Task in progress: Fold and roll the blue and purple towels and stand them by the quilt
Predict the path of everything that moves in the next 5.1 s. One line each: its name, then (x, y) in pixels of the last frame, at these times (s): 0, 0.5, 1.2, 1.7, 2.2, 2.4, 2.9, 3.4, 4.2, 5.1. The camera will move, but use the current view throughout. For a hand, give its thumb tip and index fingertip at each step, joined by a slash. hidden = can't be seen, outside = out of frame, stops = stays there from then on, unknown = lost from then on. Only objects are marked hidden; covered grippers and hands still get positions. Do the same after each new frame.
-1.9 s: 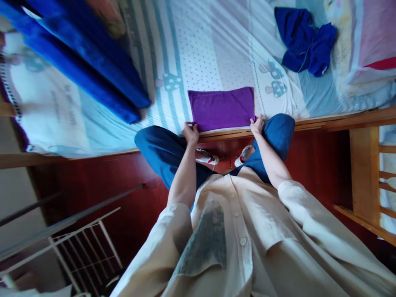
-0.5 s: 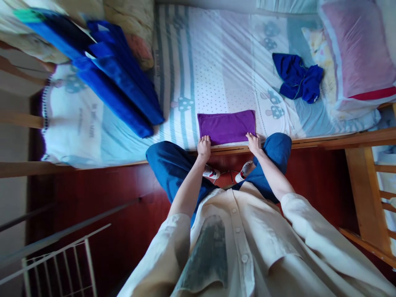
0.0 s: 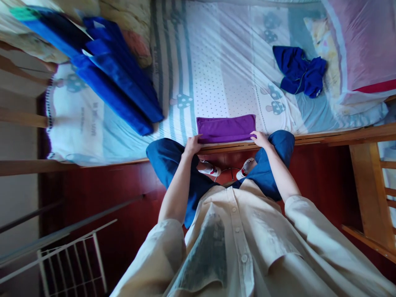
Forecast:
purple towel: (226, 129) (226, 128) (226, 128) (227, 127) (226, 128) (227, 127) (228, 133) (228, 131) (225, 129) (205, 116)
left hand: (199, 144)/(202, 134) (198, 133)/(198, 133) (198, 132)/(198, 134) (206, 135)/(204, 127) (206, 135)/(207, 127) (206, 132)/(208, 127) (200, 141)/(206, 135) (201, 129)/(199, 127) (209, 129)/(210, 133) (177, 104)/(175, 99)
right hand: (251, 137)/(248, 134) (250, 129)/(252, 130) (249, 127)/(252, 128) (251, 129)/(250, 125) (246, 134)/(244, 126) (247, 132)/(244, 125) (251, 136)/(248, 132) (250, 126)/(251, 128) (245, 129)/(245, 122) (185, 116)/(186, 108)

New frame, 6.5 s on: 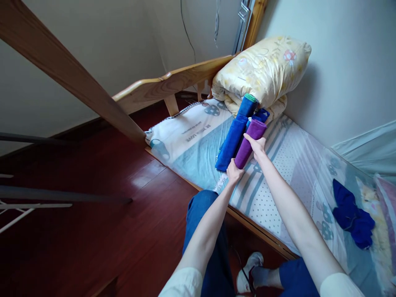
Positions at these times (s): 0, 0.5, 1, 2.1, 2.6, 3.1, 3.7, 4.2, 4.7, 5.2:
purple towel: (249, 144) (247, 141) (245, 142) (261, 167) stops
blue towel with green trim: (345, 205) (345, 205) (345, 205) (345, 205) (345, 205) (371, 230) outside outside outside outside
left hand: (242, 170)/(236, 160) (241, 167)/(235, 158) (241, 166)/(240, 152) (264, 222)/(272, 209) (262, 222)/(270, 208) (265, 223)/(272, 209) outside/(392, 292) unknown

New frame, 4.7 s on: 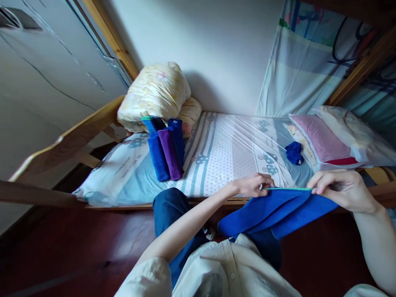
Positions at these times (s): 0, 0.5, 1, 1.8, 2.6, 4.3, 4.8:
blue towel with green trim: (278, 213) (287, 178) (231, 172) (236, 163) (237, 162) (233, 167) (229, 160)
left hand: (270, 195)/(271, 196) (215, 154)/(213, 155) (191, 140)/(187, 141) (168, 141)/(173, 145) (183, 136)/(186, 139) (191, 189)/(191, 192) (216, 184)/(216, 176)
right hand: (311, 187)/(317, 196) (322, 159)/(327, 163) (299, 178)/(301, 178) (312, 166)/(306, 167) (289, 144)/(286, 144) (271, 187)/(269, 188) (225, 177)/(223, 170)

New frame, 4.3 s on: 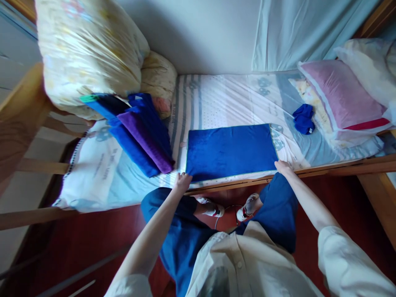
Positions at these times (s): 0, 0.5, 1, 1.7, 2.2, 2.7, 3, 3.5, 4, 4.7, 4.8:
blue towel with green trim: (231, 151) (225, 141) stops
left hand: (188, 178)/(189, 181) (216, 168)/(214, 159) (215, 169)/(213, 159) (215, 169)/(214, 160) (214, 168)/(213, 159) (231, 159)/(234, 152) (189, 164)/(191, 157) (236, 158)/(239, 151) (199, 143)/(195, 137) (224, 160)/(223, 153) (223, 160)/(223, 152)
right hand: (278, 166)/(276, 167) (224, 162)/(220, 153) (248, 155)/(245, 150) (242, 158)/(242, 151) (238, 160)/(240, 153) stops

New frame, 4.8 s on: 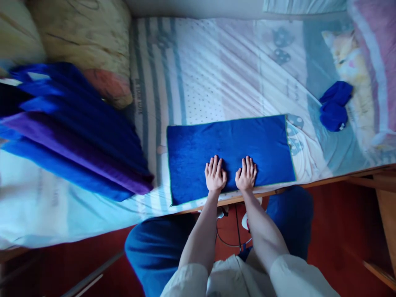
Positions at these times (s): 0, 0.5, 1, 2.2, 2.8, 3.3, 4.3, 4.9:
left hand: (222, 169)/(221, 157) (224, 170)/(222, 157) (224, 170)/(222, 157) (223, 170)/(222, 158) (224, 169)/(222, 157) (223, 169)/(222, 157) (211, 172)/(208, 160) (210, 180)/(209, 168)
right hand: (241, 169)/(242, 158) (256, 159)/(255, 148) (239, 151)/(238, 140) (228, 145)/(226, 132) (275, 122)/(279, 114) (239, 164)/(245, 153) (240, 163)/(245, 151) (245, 176)/(243, 169)

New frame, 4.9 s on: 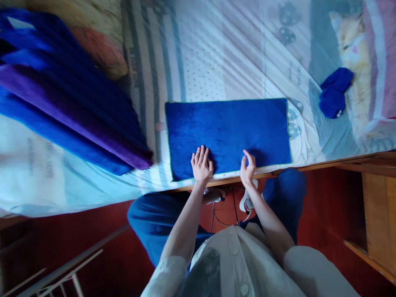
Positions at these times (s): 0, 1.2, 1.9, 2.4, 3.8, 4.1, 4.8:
blue towel with green trim: (228, 138) (232, 137) (244, 151) (284, 139) (247, 160) (245, 124) (236, 153)
left hand: (209, 160)/(208, 149) (234, 106)/(236, 100) (223, 78)/(227, 75) unknown
right hand: (245, 156)/(242, 151) (240, 169)/(238, 171) (281, 176)/(276, 176) outside (337, 126)/(346, 114) (329, 129)/(334, 121) (270, 169)/(272, 168)

